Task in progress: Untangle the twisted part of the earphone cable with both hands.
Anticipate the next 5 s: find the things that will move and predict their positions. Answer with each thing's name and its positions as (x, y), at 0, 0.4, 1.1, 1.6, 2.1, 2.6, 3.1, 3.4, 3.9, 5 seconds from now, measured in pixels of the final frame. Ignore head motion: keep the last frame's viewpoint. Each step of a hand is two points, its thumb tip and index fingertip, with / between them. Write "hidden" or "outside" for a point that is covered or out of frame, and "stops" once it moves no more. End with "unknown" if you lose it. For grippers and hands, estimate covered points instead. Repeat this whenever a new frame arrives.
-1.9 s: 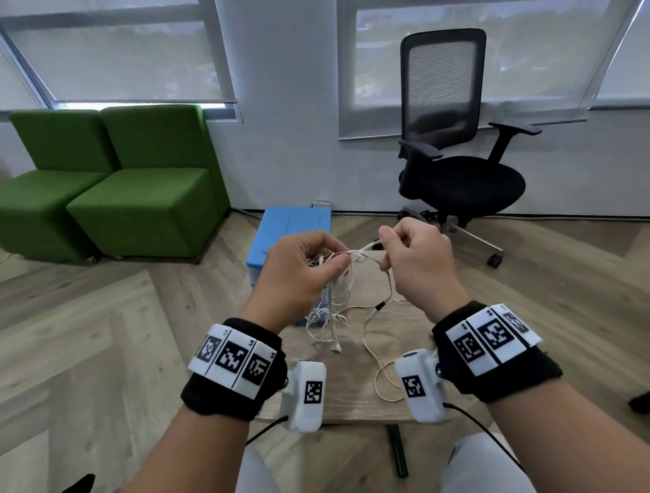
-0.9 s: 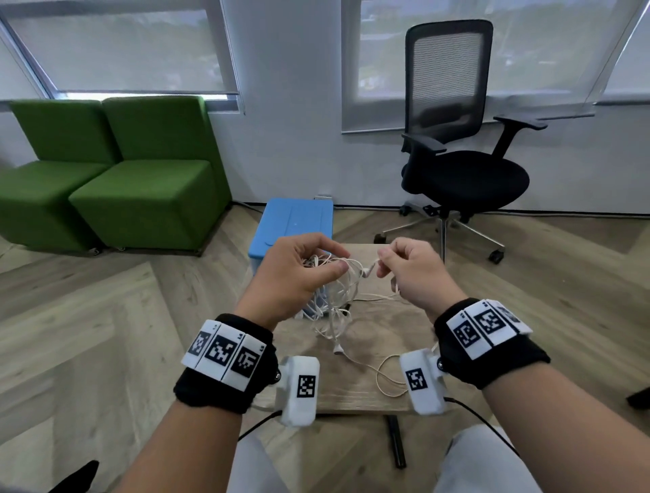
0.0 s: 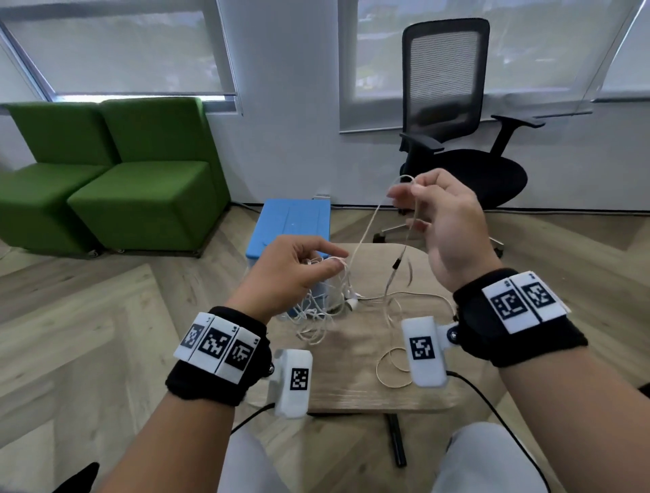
tangled white earphones: (318, 303) (327, 308) (312, 279) (317, 287) (328, 286) (332, 279) (337, 271) (334, 270) (337, 269) (346, 278)
cream earphones with black splitter: (393, 295) (393, 323) (382, 328) (376, 339) (369, 315) (375, 311) (383, 288) (382, 291) (389, 326) (389, 326)
left hand: (342, 262)/(347, 259) (350, 288)/(336, 299) (312, 227)/(318, 240) (320, 249)/(322, 250) (338, 246)/(336, 244) (340, 243)/(339, 241) (342, 236)/(343, 233) (339, 235)/(340, 232) (335, 223)/(338, 222) (340, 271)/(335, 228)
right hand: (417, 189)/(414, 191) (391, 186)/(394, 176) (377, 233)/(359, 239) (390, 382)/(366, 316) (384, 323)/(376, 291) (382, 320)/(392, 314) (368, 256)/(374, 256) (373, 280)/(372, 265) (366, 260)/(360, 241) (354, 280)/(351, 248)

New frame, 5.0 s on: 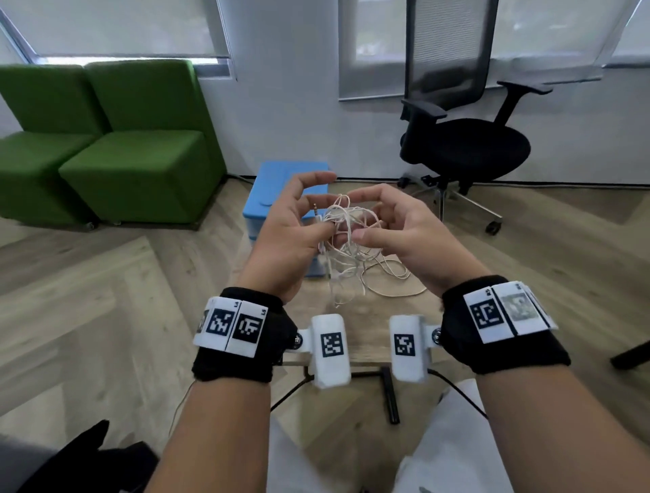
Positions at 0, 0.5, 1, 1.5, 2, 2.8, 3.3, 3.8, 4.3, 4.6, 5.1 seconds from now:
tangled white earphones: (345, 234) (344, 249) (345, 246) (352, 231) (347, 234) (352, 236) (351, 234) (349, 230) (351, 220) stops
left hand: (339, 227)/(334, 183) (337, 234)/(344, 190) (344, 228)/(334, 192) (356, 218)/(351, 218) (333, 217)/(344, 219) (346, 213)/(341, 204) (344, 210)/(343, 203) (346, 203)/(340, 185) (348, 200)/(333, 182) (345, 193)/(333, 180) (340, 193)/(336, 172)
right hand: (353, 235)/(350, 204) (345, 238)/(347, 203) (349, 238)/(350, 230) (350, 223)/(351, 214) (363, 216)/(369, 189) (363, 196)/(358, 201) (362, 193)/(346, 205) (353, 200)/(347, 184) (367, 187)/(364, 179) (368, 190)/(361, 182) (366, 185)/(356, 187)

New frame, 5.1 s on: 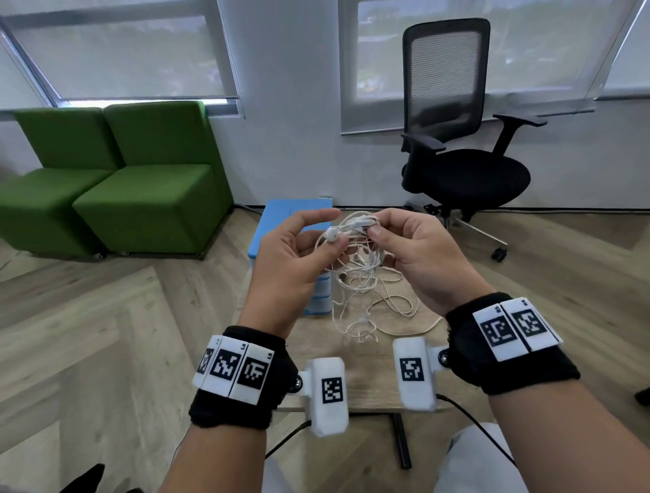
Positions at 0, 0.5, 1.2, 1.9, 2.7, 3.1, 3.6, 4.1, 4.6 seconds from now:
tangled white earphones: (355, 260) (355, 261) (355, 255) (359, 261) (337, 246) (334, 245) (352, 240) (349, 241) (355, 255)
left hand: (343, 238)/(338, 217) (337, 237)/(330, 215) (335, 228)/(339, 229) (339, 244)/(334, 209) (325, 220)/(333, 208) (320, 214)/(329, 194) (342, 213)/(352, 206) (340, 219)/(341, 213) (345, 231)/(343, 233)
right hand: (368, 228)/(358, 231) (369, 226)/(367, 225) (364, 222)/(360, 224) (362, 227)/(360, 225) (377, 242)/(364, 236) (340, 227)/(345, 227) (357, 198)/(361, 206) (365, 209)/(359, 207) (371, 197)/(374, 210)

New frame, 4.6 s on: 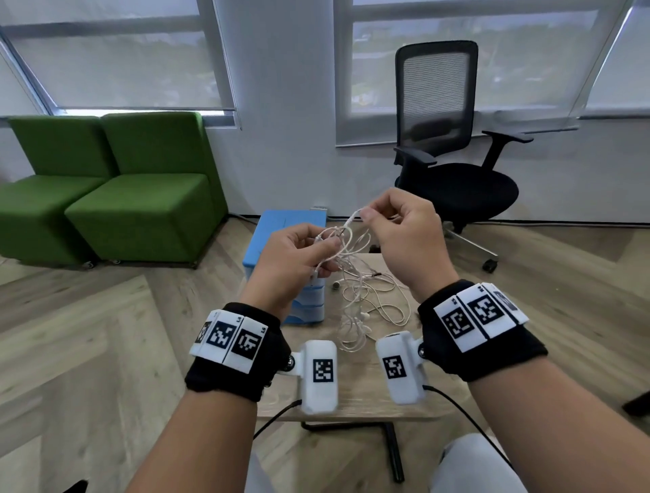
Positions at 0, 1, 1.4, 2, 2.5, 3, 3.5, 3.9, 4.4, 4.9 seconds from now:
tangled white earphones: (347, 264) (332, 263) (333, 269) (337, 270) (328, 270) (329, 269) (334, 261) (341, 262) (336, 267) (340, 254)
left hand: (338, 241)/(337, 243) (312, 206)/(323, 239) (340, 225)/(322, 228) (319, 245)/(323, 225) (328, 251)/(334, 222) (338, 247)/(322, 220) (329, 239)/(326, 232) (335, 240)/(337, 228) (339, 244)/(344, 236) (331, 229)/(333, 221)
right hand: (363, 209)/(366, 221) (348, 248)/(347, 245) (347, 265)/(351, 260) (350, 258)/(359, 252) (361, 244)/(362, 241) (378, 230)/(368, 225) (380, 228)/(371, 224) (355, 243)/(363, 228) (366, 234)/(362, 239) (376, 209)/(369, 216)

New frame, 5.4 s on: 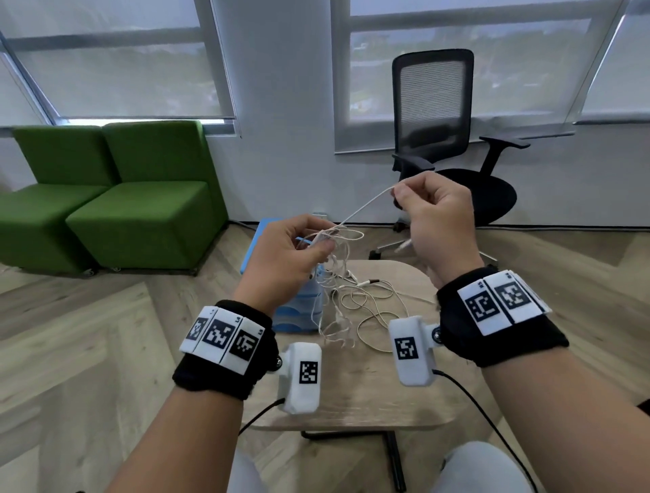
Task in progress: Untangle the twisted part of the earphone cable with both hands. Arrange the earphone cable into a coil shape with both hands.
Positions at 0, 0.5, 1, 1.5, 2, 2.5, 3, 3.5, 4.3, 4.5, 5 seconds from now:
tangled white earphones: (333, 269) (341, 271) (348, 263) (338, 272) (337, 274) (332, 266) (342, 271) (338, 284) (336, 284) (333, 284) (319, 261)
left hand: (332, 243)/(334, 233) (328, 249)/(341, 226) (353, 257)/(351, 210) (324, 254)/(334, 224) (323, 249)/(332, 227) (331, 240)/(332, 218) (337, 248)/(340, 242) (330, 242)/(328, 244) (327, 266)/(332, 262) (317, 260)/(328, 255) (312, 239)/(313, 223)
right hand: (396, 185)/(389, 194) (370, 216)/(362, 224) (367, 214)/(364, 228) (371, 218)/(357, 220) (365, 228)/(360, 212) (332, 252)/(342, 263) (353, 231)/(353, 241) (332, 237)/(336, 256) (392, 206)/(418, 202) (403, 218)/(419, 216) (395, 249)/(372, 244)

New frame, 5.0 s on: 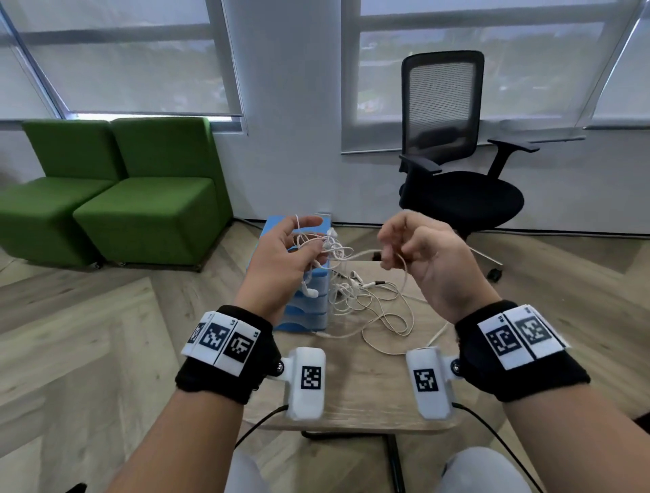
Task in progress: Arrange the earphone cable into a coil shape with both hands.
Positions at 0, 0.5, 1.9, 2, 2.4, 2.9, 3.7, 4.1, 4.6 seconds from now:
tangled white earphones: (327, 262) (327, 252) (327, 252) (325, 251) (328, 267) (321, 273) (327, 272) (336, 280) (347, 271)
left hand: (320, 240)/(321, 224) (319, 236)/(320, 214) (315, 235)/(314, 211) (309, 230)/(306, 207) (322, 237)/(319, 217) (315, 246)/(310, 225) (327, 255)/(331, 232) (343, 250)/(342, 232) (350, 249)/(349, 235)
right hand: (405, 252)/(381, 246) (339, 273)/(349, 287) (374, 224)/(389, 230) (362, 259)/(371, 262) (391, 239)/(395, 254) (426, 216)/(418, 221) (381, 237)/(379, 235) (342, 250)/(357, 259) (361, 245)/(365, 251)

